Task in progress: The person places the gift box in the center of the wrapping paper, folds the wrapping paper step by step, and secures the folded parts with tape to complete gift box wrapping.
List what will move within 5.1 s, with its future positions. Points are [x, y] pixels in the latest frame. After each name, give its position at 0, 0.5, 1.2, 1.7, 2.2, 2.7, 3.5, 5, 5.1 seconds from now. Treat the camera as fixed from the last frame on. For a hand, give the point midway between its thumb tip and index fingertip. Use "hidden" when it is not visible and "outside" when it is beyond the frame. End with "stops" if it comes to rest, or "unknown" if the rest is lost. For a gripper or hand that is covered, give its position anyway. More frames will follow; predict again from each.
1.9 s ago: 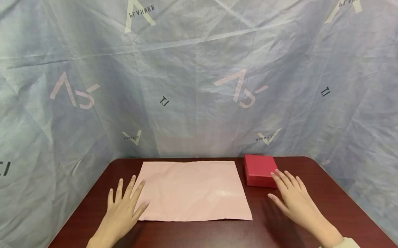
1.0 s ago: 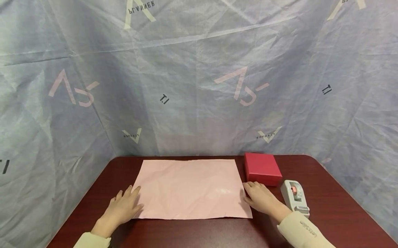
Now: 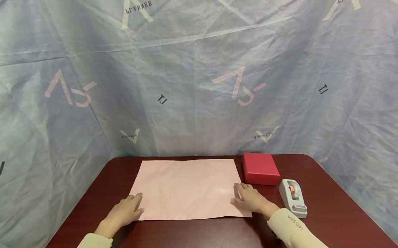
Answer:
pink wrapping paper: [190, 188] [189, 189] [185, 189] [186, 188] [187, 195] [192, 204] stops
left hand: [142, 204] [138, 203] [130, 198] [130, 196] [128, 203] [130, 214] [133, 219] [238, 175] [241, 176]
right hand: [234, 194] [236, 203] [242, 198] [245, 192] [252, 205] [257, 222] [258, 231] [277, 172] [276, 172]

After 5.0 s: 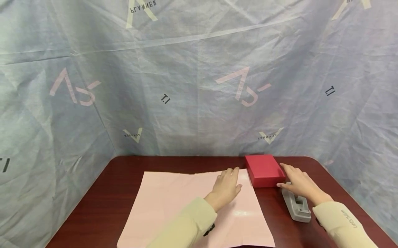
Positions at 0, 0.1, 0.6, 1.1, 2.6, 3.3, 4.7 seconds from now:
red gift box: [264, 171] [264, 171] [265, 171] [264, 171] [244, 164] [208, 183] [195, 192]
left hand: [240, 177] [244, 177] [255, 178] [256, 179] [231, 169] [196, 189] [182, 202]
right hand: [280, 175] [280, 175] [279, 175] [278, 175] [256, 169] [220, 187] [209, 197]

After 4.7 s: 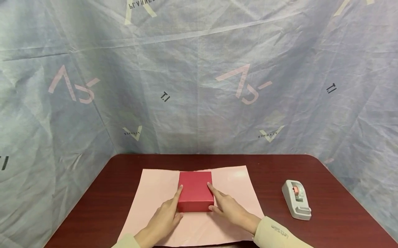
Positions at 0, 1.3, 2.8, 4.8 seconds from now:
pink wrapping paper: [195, 207] [216, 204] [216, 204] [213, 208]
red gift box: [195, 191] [219, 188] [214, 189] [214, 189]
left hand: [182, 200] [204, 196] [192, 196] [170, 205]
right hand: [209, 195] [233, 194] [242, 192] [248, 183]

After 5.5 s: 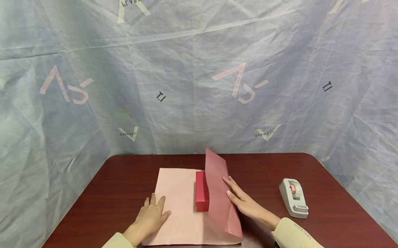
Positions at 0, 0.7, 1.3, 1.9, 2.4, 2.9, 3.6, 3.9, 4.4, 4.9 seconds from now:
left hand: [167, 206] [167, 206] [173, 200] [198, 184] [202, 187] stops
right hand: [225, 185] [216, 190] [214, 189] [217, 186] [227, 173] [226, 175] [226, 171] [225, 168] [223, 162] [227, 173]

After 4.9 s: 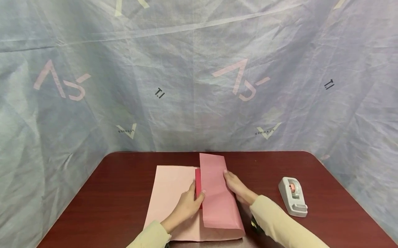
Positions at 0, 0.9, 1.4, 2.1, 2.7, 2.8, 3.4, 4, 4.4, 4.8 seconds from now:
pink wrapping paper: [205, 201] [205, 202] [205, 202] [205, 201] [205, 201] [206, 201] [205, 202] [208, 200] [214, 199] [215, 198]
left hand: [200, 186] [200, 186] [200, 186] [198, 187] [159, 188] [157, 188] [157, 191] [173, 175] [194, 169] [209, 172]
right hand: [226, 171] [234, 203] [232, 192] [222, 182] stops

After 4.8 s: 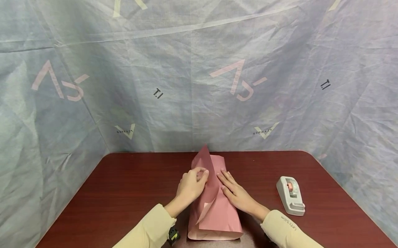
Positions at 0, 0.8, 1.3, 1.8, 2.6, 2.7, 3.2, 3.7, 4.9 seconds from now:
left hand: [207, 171] [192, 176] [191, 179] [198, 177] [205, 180] [206, 181] [208, 184] [195, 169] [196, 168]
right hand: [220, 182] [220, 181] [220, 182] [220, 182] [219, 190] [221, 186] [219, 182] stops

